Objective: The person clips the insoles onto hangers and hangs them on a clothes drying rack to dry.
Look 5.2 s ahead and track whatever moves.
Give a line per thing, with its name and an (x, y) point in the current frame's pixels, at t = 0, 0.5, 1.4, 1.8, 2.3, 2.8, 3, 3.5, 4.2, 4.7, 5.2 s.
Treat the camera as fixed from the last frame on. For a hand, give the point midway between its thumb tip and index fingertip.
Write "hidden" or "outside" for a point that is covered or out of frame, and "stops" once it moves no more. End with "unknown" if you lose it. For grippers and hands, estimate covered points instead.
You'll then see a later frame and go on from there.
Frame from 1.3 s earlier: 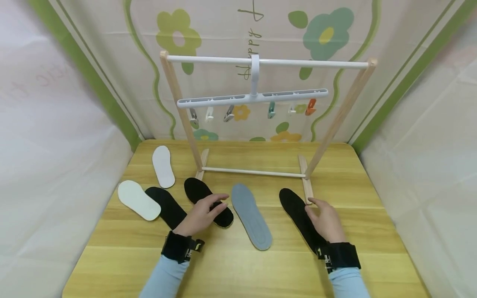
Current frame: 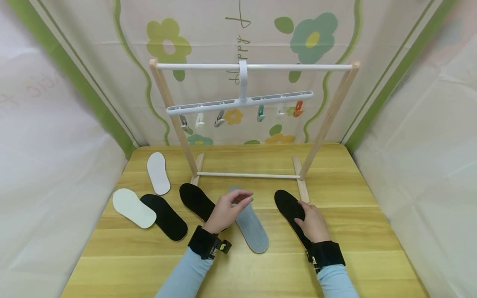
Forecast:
black insole: (294, 220) (296, 222) (301, 209) (303, 206) (305, 204) (311, 201) (312, 201) (315, 199) (316, 199) (315, 199) (313, 195)
left hand: (252, 199) (253, 194) (260, 177) (269, 158) (288, 133) (298, 117) (298, 111) (309, 103) (314, 113) (314, 119) (311, 126)
right hand: (298, 211) (302, 209) (308, 200) (310, 198) (313, 197) (319, 196) (320, 195) (323, 193) stops

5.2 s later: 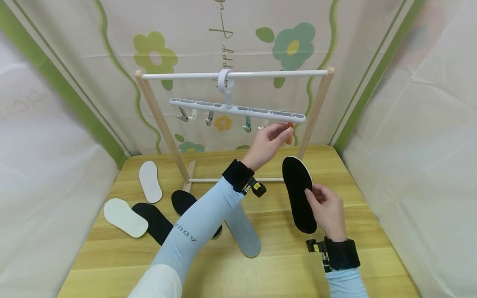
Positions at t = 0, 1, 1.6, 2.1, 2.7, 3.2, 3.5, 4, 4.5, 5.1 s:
black insole: (300, 195) (299, 187) (298, 184) (298, 183) (296, 183) stops

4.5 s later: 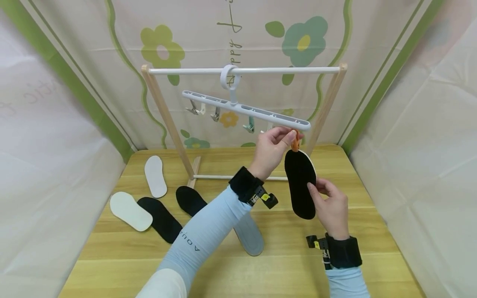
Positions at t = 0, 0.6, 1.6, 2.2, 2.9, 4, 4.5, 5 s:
black insole: (300, 185) (300, 185) (302, 179) (300, 176) (296, 171) (288, 158) (288, 156) (288, 153)
left hand: (299, 131) (299, 131) (298, 130) (302, 133) (302, 130) (301, 122) stops
right hand: (312, 184) (312, 184) (313, 179) (311, 177) (306, 172) (300, 158) (300, 155) (309, 160)

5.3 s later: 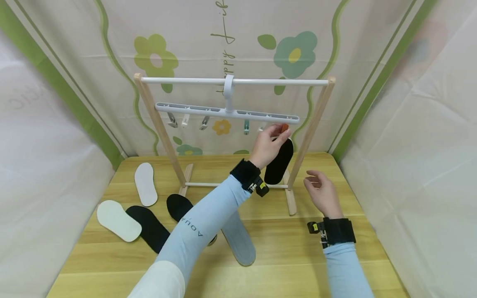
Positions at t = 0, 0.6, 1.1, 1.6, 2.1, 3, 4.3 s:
left hand: (290, 128) (287, 132) (277, 144) (253, 154) (224, 174) (194, 193) (185, 216)
right hand: (307, 176) (311, 182) (312, 185) (310, 191) (299, 200) (255, 211) (233, 218)

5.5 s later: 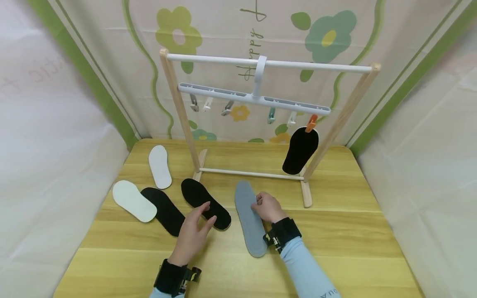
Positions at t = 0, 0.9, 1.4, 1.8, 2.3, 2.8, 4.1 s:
gray insole: (250, 219) (270, 194) (278, 194) (284, 196) (291, 196) (293, 196) (292, 180)
left hand: (211, 212) (219, 206) (231, 182) (257, 155) (282, 133) (294, 118) (304, 122)
right hand: (254, 205) (277, 185) (285, 187) (292, 188) (299, 188) (300, 189) (301, 175)

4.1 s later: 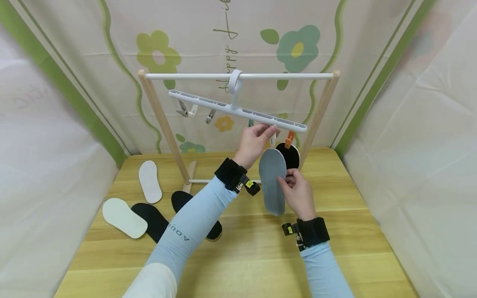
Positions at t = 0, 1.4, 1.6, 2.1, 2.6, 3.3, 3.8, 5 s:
gray insole: (272, 182) (270, 174) (269, 174) (269, 171) (271, 165) (262, 161) (266, 159) (266, 156)
left hand: (279, 127) (280, 129) (280, 129) (280, 127) (279, 125) (270, 123) (270, 122) (265, 131)
right hand: (282, 177) (279, 169) (279, 169) (278, 165) (279, 164) (276, 164) (276, 162) (280, 165)

